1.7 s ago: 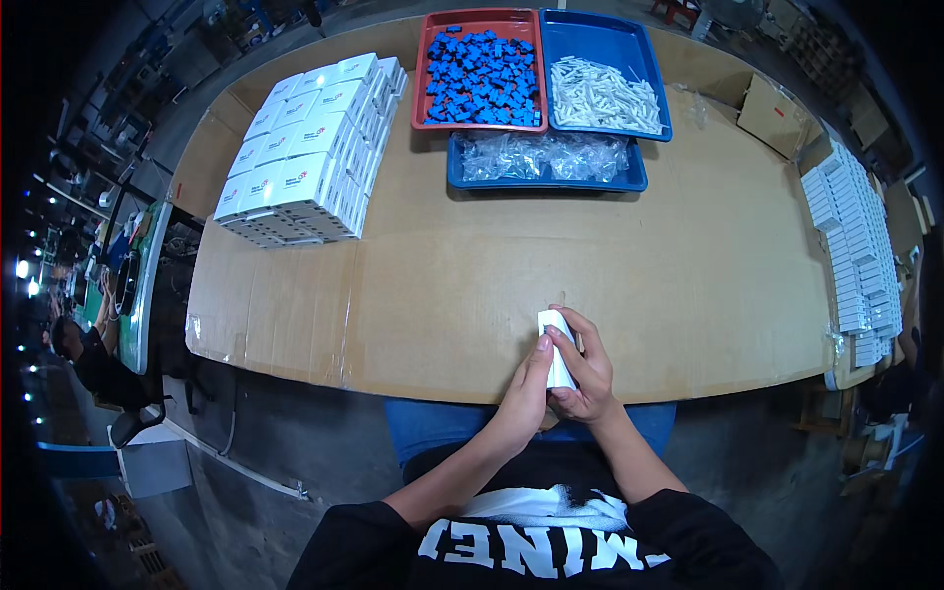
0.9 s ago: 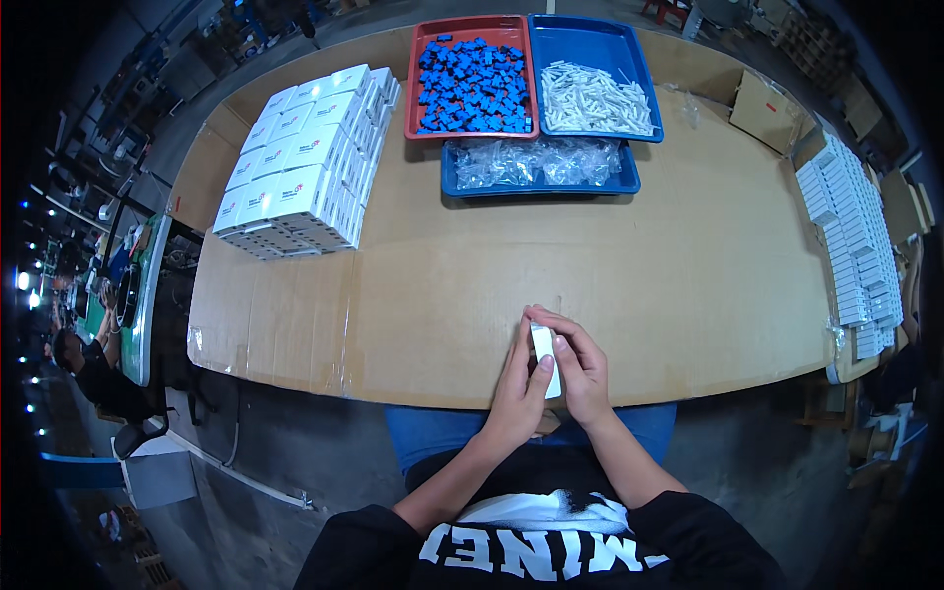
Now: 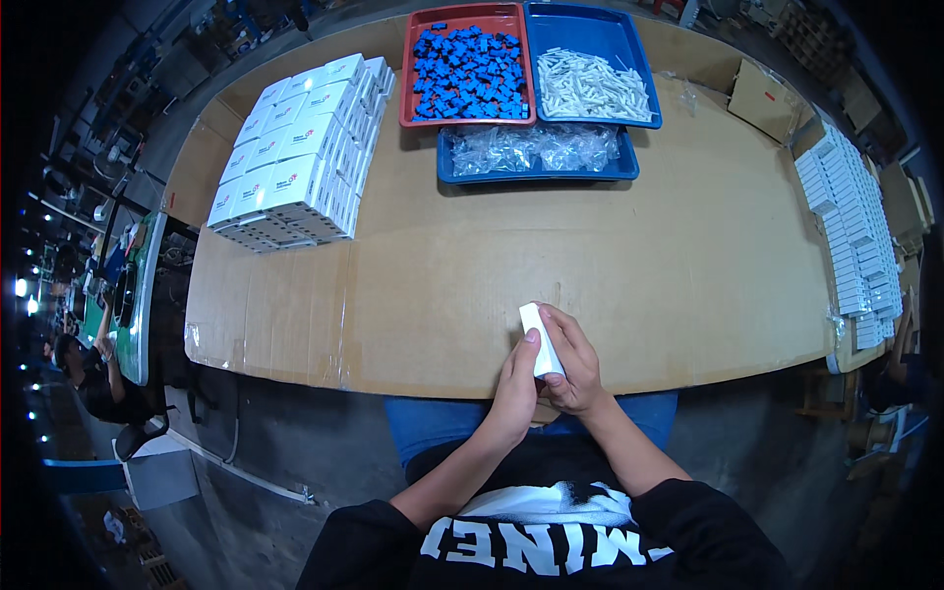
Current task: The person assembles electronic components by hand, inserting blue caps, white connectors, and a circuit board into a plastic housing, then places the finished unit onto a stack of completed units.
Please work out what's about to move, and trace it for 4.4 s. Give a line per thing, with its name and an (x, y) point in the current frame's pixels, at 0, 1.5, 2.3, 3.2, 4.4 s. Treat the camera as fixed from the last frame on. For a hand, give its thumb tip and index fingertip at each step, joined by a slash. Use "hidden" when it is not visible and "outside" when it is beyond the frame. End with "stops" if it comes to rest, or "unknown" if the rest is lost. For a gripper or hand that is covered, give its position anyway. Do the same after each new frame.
white plastic housing base: (535, 339) (509, 333) (501, 334) (511, 334) (498, 348)
white square housing cover: (546, 341) (518, 331) (509, 334) (523, 332) (512, 347)
left hand: (525, 331)/(548, 329) (512, 332)/(484, 292) (497, 343)/(488, 299) (528, 363)/(486, 293) (502, 385)/(484, 306)
right hand: (544, 380)/(543, 310) (534, 346)/(527, 308) (520, 364)/(515, 324) (526, 343)/(515, 321) (524, 366)/(518, 328)

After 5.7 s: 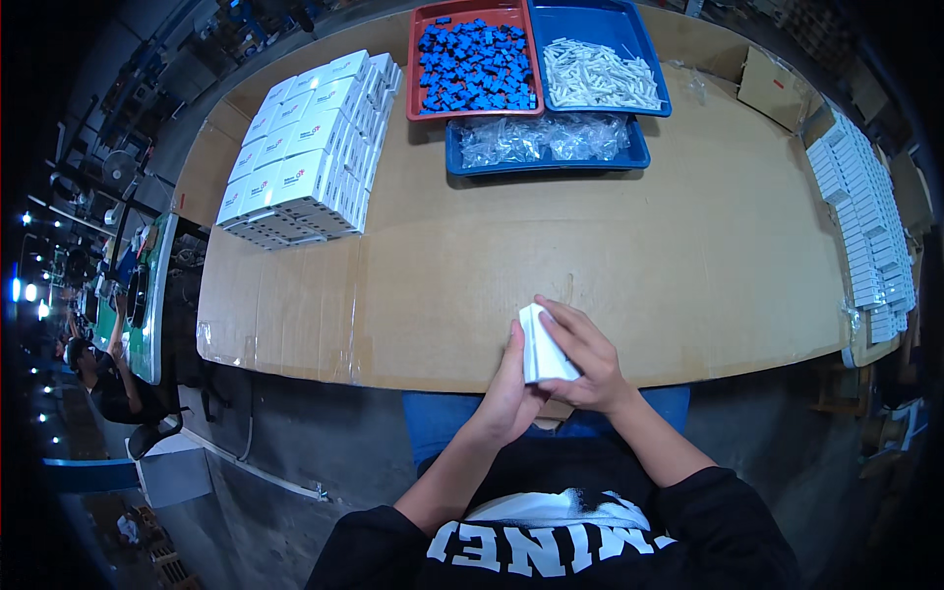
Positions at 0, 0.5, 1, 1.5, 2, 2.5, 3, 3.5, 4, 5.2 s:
white plastic housing base: (528, 345) (498, 321) (511, 321) (509, 326) (528, 325) (504, 324) (507, 327) (512, 333) (519, 350) (518, 331)
white square housing cover: (549, 347) (520, 327) (523, 319) (522, 324) (539, 322) (524, 330) (523, 335) (528, 338) (528, 349) (533, 329)
left hand: (510, 325)/(557, 323) (494, 316)/(499, 293) (516, 319)/(519, 303) (511, 322)/(522, 314) (545, 367)/(501, 282) (491, 333)/(500, 287) (492, 354)/(491, 288) (515, 364)/(487, 288) (540, 372)/(505, 297) (538, 367)/(488, 285)
right hand: (537, 389)/(542, 318) (536, 367)/(525, 319) (537, 354)/(533, 316) (537, 356)/(531, 322) (546, 329)/(537, 310) (523, 365)/(530, 314) (525, 371)/(529, 326) (541, 358)/(538, 310) (529, 354)/(529, 319) (550, 340)/(542, 305)

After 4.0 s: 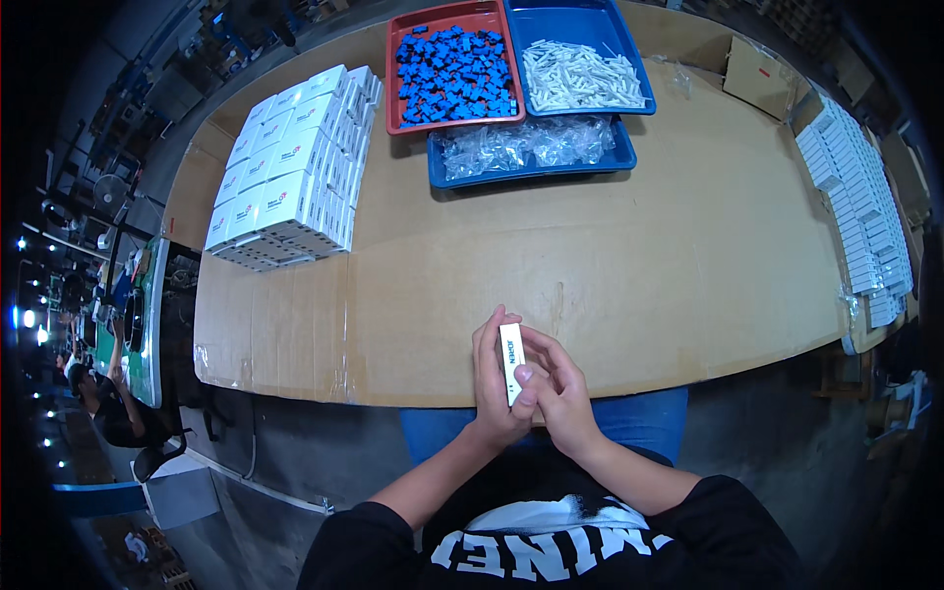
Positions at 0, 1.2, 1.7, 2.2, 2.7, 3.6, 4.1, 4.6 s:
white plastic housing base: (512, 363) (509, 344) (525, 357) (530, 352) (510, 328) (514, 329) (508, 329) (530, 336)
white square housing cover: (521, 361) (524, 341) (547, 360) (550, 354) (527, 329) (526, 327) (521, 328) (546, 328)
left hand: (533, 385)/(495, 309) (530, 380)/(477, 299) (510, 329)/(553, 325) (515, 327)/(557, 327) (515, 329)/(516, 310) (516, 328)/(512, 304) (508, 328)/(513, 309) (544, 367)/(502, 287)
right hand: (522, 366)/(520, 329) (542, 352)/(533, 315) (536, 398)/(528, 333) (536, 389)/(542, 325) (541, 370)/(531, 315) (537, 362)/(531, 321) (536, 363)/(529, 327) (551, 333)/(535, 317)

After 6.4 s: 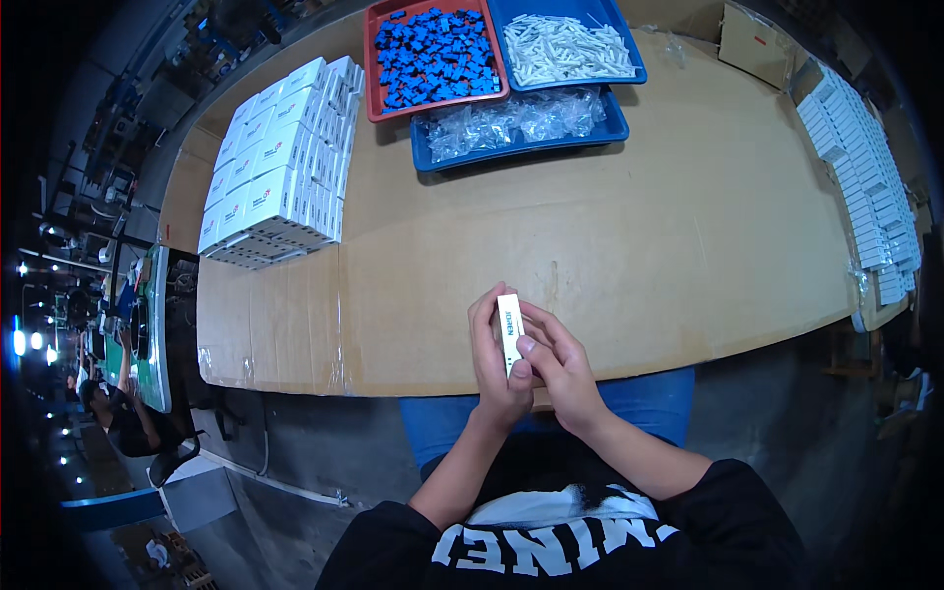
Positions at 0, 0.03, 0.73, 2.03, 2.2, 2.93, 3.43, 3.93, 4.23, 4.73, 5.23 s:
white plastic housing base: (509, 333) (511, 335) (493, 347) (538, 319) (508, 315) (517, 313) (507, 314) (517, 314) (532, 323) (498, 318) (490, 332)
white square housing cover: (519, 330) (521, 332) (508, 340) (550, 315) (526, 312) (530, 311) (520, 311) (530, 310) (544, 318) (515, 324) (509, 333)
left hand: (526, 359)/(491, 284) (525, 360)/(493, 286) (482, 369)/(484, 301) (536, 329)/(522, 284) (516, 315)/(496, 281) (527, 319)/(526, 295) (498, 300)/(530, 312) (538, 350)/(490, 268) (554, 358)/(511, 270) (492, 349)/(483, 278) (481, 358)/(479, 285)
right hand: (518, 340)/(517, 305) (518, 341)/(515, 306) (510, 355)/(505, 310) (578, 296)/(541, 278) (552, 325)/(535, 290) (542, 347)/(539, 307) (542, 331)/(533, 304) (558, 299)/(542, 296) (545, 325)/(540, 297) (517, 364)/(524, 313) (520, 367)/(513, 322)

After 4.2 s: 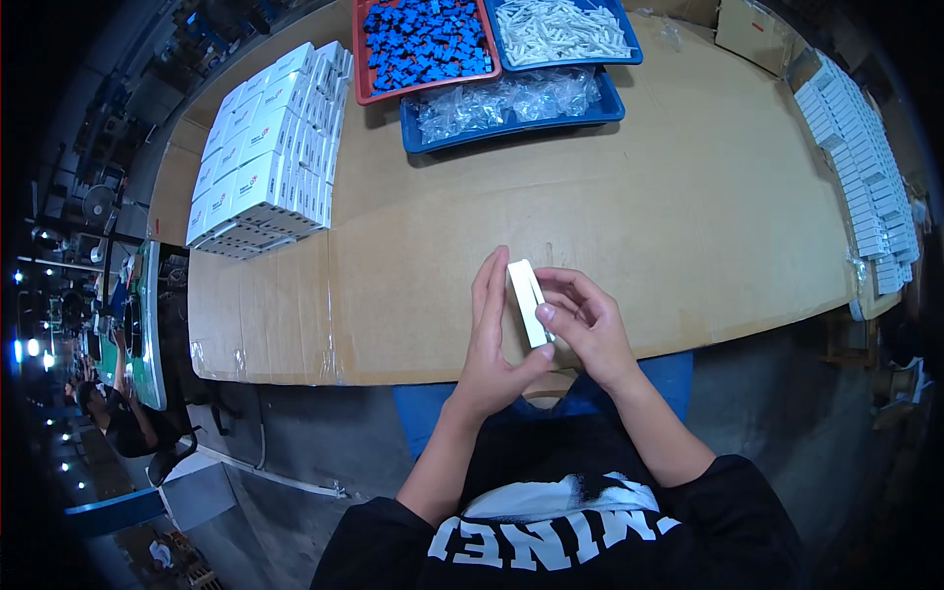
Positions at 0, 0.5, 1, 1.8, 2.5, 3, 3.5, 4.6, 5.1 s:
white plastic housing base: (527, 305) (492, 301) (483, 316) (493, 337) (484, 354) (473, 300) (509, 327) (487, 310) (491, 274)
white square housing cover: (538, 301) (509, 307) (502, 316) (506, 333) (503, 337) (496, 308) (532, 329) (581, 266) (577, 277)
left hand: (550, 342)/(503, 251) (485, 333)/(475, 260) (474, 342)/(471, 267) (519, 363)/(484, 286) (478, 393)/(478, 303) (462, 322)/(472, 262) (494, 294)/(541, 295) (484, 320)/(470, 271) (497, 322)/(495, 293)
right hand: (540, 307)/(534, 279) (512, 349)/(518, 296) (515, 352)/(506, 305) (501, 343)/(504, 289) (503, 353)/(495, 304) (505, 350)/(514, 277) (511, 369)/(514, 293) (591, 287)/(600, 281) (570, 317)/(576, 291)

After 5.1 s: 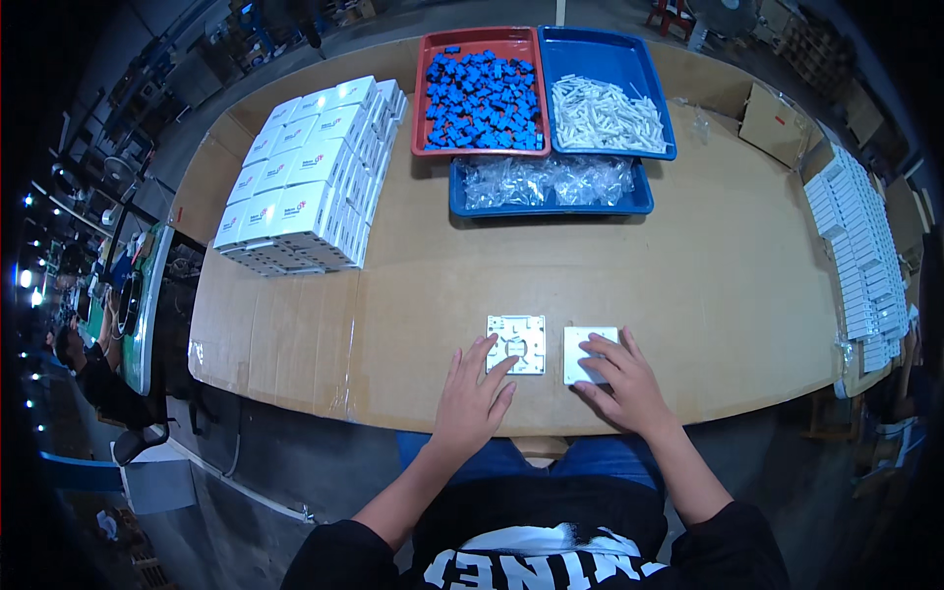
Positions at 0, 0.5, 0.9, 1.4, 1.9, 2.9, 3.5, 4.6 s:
white plastic housing base: (516, 344) (519, 324) stops
white square housing cover: (592, 355) (585, 318) stops
small clear plastic parts bag: hidden hidden (541, 188) (561, 263) (541, 364) (541, 374) (552, 366) (541, 381)
left hand: (512, 388)/(515, 360) (522, 363)/(512, 337) (522, 361)/(511, 337) (506, 360)/(493, 336) (522, 358)/(522, 353) (542, 378)/(536, 368) (542, 379)/(539, 375) (539, 397)/(540, 361)
right hand: (579, 390)/(587, 368) (570, 241)/(569, 234) (543, 192)/(542, 188) (574, 249)/(568, 240) (564, 365)/(559, 348) (554, 367)/(550, 367) (564, 361)/(561, 350) (545, 379)/(533, 367)

